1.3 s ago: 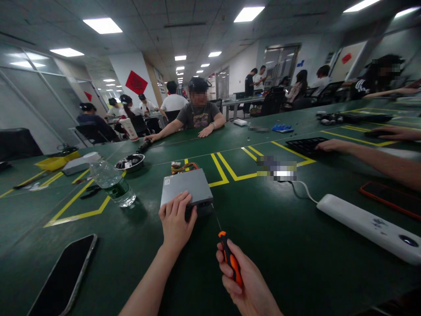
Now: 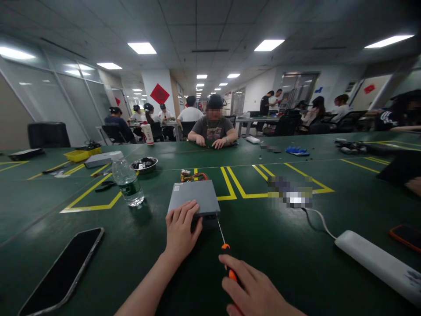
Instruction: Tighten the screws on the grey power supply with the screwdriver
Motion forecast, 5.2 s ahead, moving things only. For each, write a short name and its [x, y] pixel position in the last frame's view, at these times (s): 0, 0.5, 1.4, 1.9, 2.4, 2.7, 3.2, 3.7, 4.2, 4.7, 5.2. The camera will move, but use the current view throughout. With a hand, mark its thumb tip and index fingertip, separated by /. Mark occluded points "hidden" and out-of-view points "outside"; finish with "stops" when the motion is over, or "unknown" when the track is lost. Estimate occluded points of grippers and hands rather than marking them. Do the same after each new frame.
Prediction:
right hand: [226, 300]/[218, 287] [230, 291]/[216, 292] [235, 284]/[225, 285] [231, 289]/[222, 287] [228, 292]/[223, 294] [229, 290]/[218, 290] [228, 290]/[217, 291] [226, 307]/[217, 292] [225, 311]/[223, 291] [228, 315]/[221, 288] outside/[226, 296]

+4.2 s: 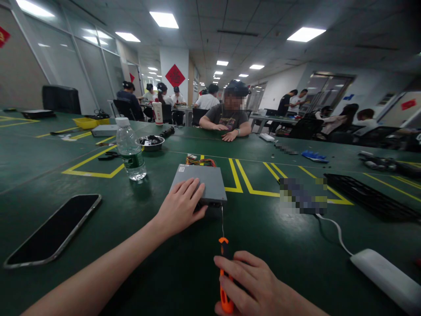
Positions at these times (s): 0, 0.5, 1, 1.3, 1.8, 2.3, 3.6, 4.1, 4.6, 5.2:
orange and black screwdriver: [224, 249] [226, 250] [227, 253] [215, 253] [215, 249] [213, 247] [212, 249] [214, 249] [214, 248] [210, 249]
right hand: [223, 308]/[222, 285] [227, 315]/[220, 281] outside/[226, 292] outside/[216, 289] [219, 309]/[215, 283] outside/[208, 284] [213, 313]/[216, 294] [216, 315]/[214, 291] [218, 313]/[211, 290] [212, 303]/[206, 289]

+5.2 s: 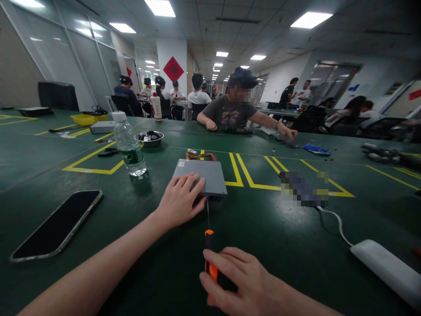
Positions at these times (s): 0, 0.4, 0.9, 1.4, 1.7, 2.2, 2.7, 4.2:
orange and black screwdriver: [210, 241] [209, 242] [223, 245] [235, 241] [236, 239] [229, 240] [224, 242] [229, 241]
right hand: [213, 292]/[207, 279] [213, 297]/[206, 277] [231, 306]/[225, 285] [244, 294]/[233, 272] [245, 291]/[234, 270] [236, 304]/[225, 274] [225, 301]/[220, 275] [227, 296]/[224, 274]

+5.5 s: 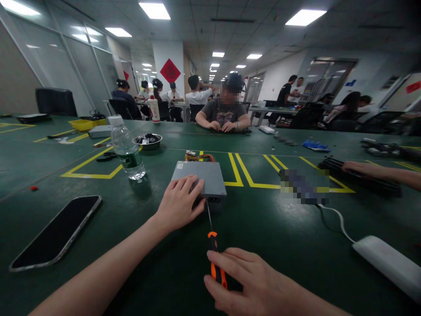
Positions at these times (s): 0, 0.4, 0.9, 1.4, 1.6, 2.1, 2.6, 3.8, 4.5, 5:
right hand: [218, 291]/[208, 281] [218, 298]/[219, 283] [216, 304]/[216, 280] [221, 304]/[215, 277] [218, 301]/[214, 281] [217, 295]/[214, 280] [223, 298]/[217, 274] [220, 303]/[212, 275] [221, 309]/[218, 276] [219, 307]/[216, 274]

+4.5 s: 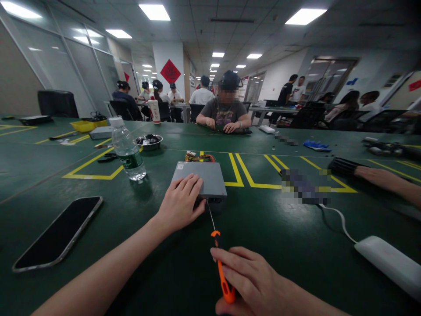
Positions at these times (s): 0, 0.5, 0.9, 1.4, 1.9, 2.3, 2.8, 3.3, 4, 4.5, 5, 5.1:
orange and black screwdriver: [217, 242] [215, 243] [232, 245] [234, 242] [232, 243] [232, 243] [231, 244] [229, 243] [229, 242] [227, 243] stops
right hand: [221, 310]/[219, 276] [220, 308]/[216, 274] [241, 305]/[233, 277] [243, 299]/[236, 274] [237, 302]/[228, 276] [238, 292]/[227, 279] [236, 312]/[233, 277] [232, 308]/[232, 280] [236, 305]/[226, 279] [227, 304]/[220, 279] [228, 304]/[218, 278] [227, 300]/[223, 279]

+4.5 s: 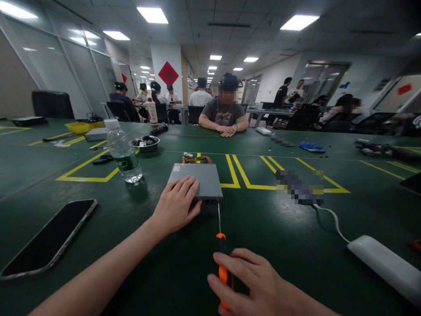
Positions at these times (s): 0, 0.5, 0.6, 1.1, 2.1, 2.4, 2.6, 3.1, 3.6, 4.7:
orange and black screwdriver: [222, 245] [220, 246] [221, 245] [224, 244] [209, 245] [210, 246] [205, 246] stops
right hand: [221, 307]/[214, 281] [222, 307]/[212, 281] [221, 303]/[218, 282] [228, 310]/[218, 282] [211, 305]/[208, 280] [210, 305]/[214, 286] [208, 306]/[199, 284] [208, 307]/[201, 284] [210, 302]/[200, 287] [209, 304]/[210, 290]

